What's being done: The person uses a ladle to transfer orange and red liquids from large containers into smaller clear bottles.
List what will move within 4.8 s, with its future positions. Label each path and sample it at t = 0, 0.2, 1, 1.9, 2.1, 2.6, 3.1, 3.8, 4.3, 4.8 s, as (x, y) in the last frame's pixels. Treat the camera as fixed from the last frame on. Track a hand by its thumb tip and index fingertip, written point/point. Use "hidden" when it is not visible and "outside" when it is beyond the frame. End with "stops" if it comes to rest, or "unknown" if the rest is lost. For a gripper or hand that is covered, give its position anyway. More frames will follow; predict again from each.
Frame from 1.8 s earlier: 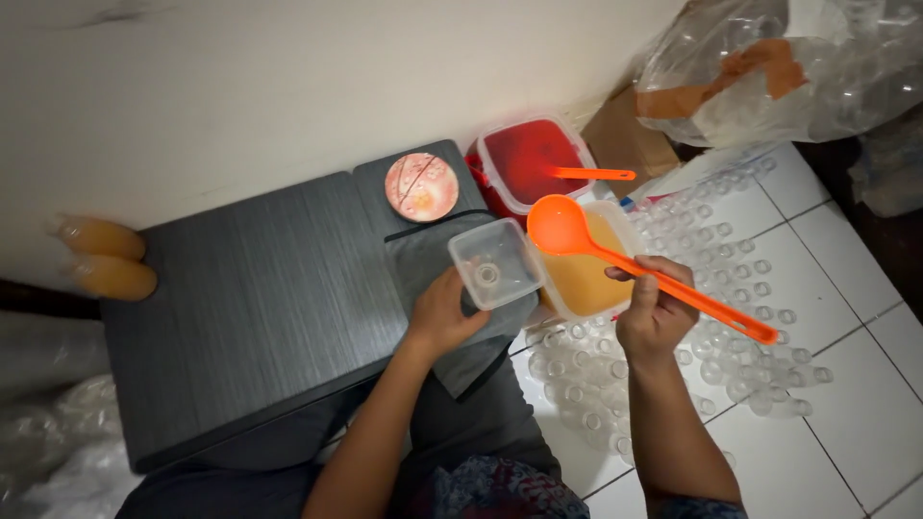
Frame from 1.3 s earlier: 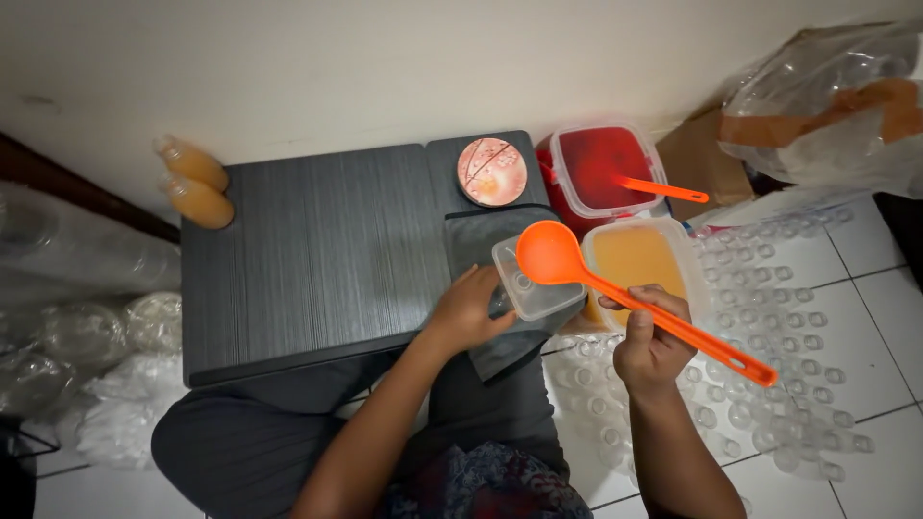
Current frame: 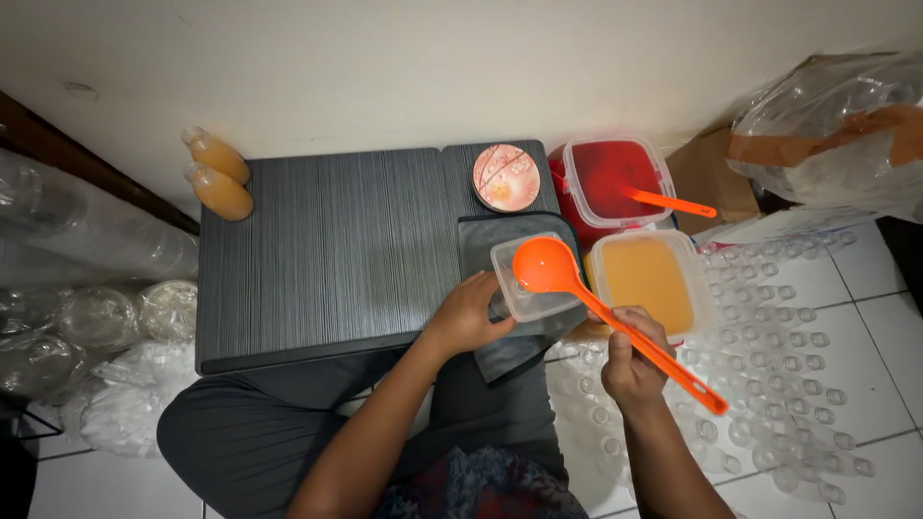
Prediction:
orange plastic ladle: (594, 304) (593, 309) (577, 313) (654, 288) (645, 291) (660, 291) (685, 290) (590, 303) (582, 312) (568, 309)
right hand: (612, 327)/(611, 312) (605, 330)/(604, 314) (588, 348)/(585, 331) (652, 302)/(655, 292) (645, 303)/(650, 292) (682, 304)/(673, 294) (715, 306)/(701, 291) (607, 330)/(603, 309) (587, 350)/(583, 329) (572, 346)/(564, 328)

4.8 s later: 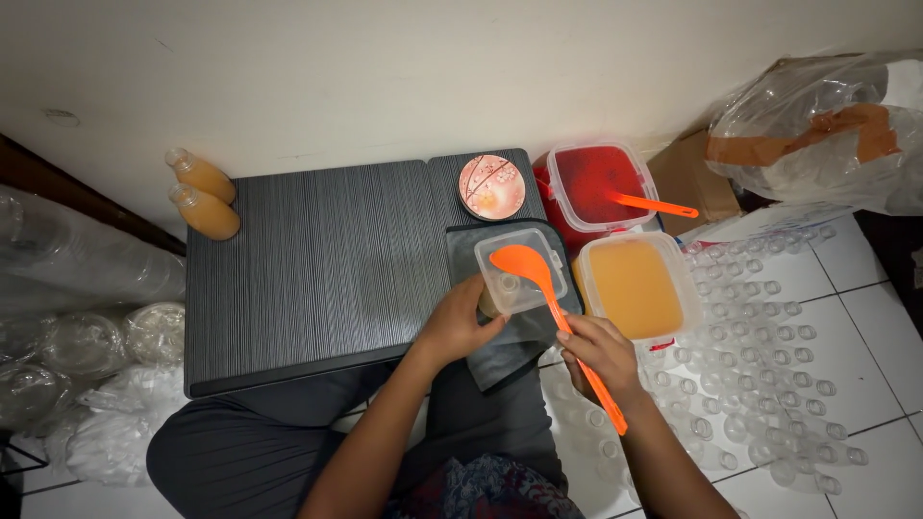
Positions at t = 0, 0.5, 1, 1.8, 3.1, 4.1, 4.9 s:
orange plastic ladle: (558, 316) (669, 283) (638, 300) (648, 295) (579, 305) (559, 318) (653, 301)
right hand: (564, 353)/(555, 335) (686, 327)/(682, 294) (637, 316)/(640, 301) (679, 309)/(666, 296) (605, 334)/(594, 307) (576, 363)/(566, 340) (660, 314)/(659, 306)

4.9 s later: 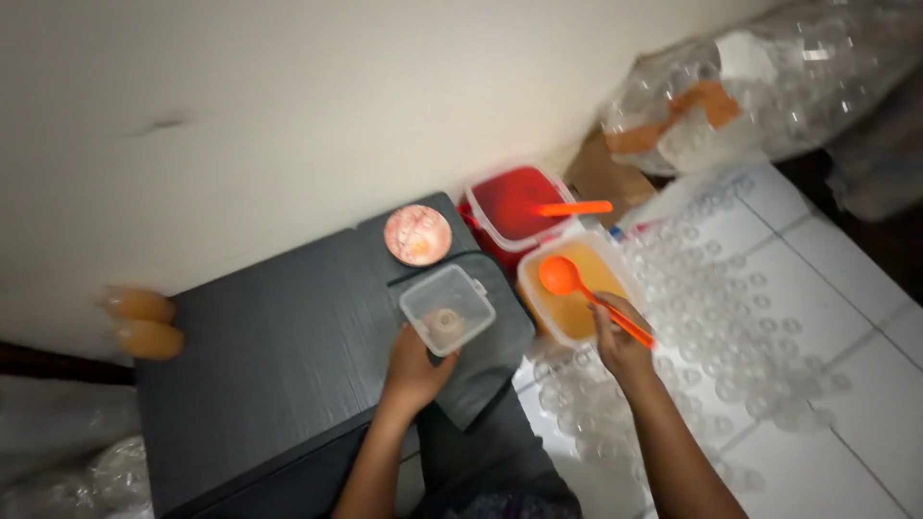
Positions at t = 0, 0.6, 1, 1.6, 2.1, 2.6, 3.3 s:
orange plastic ladle: (587, 293) (577, 291) (584, 288) (582, 288) (530, 307) (507, 320) (498, 333)
right hand: (597, 304)/(594, 295) (592, 295)/(586, 287) (606, 291)/(597, 285) (612, 293)/(600, 284) (562, 317)/(546, 299) (531, 331)/(522, 315) (511, 363)/(505, 344)

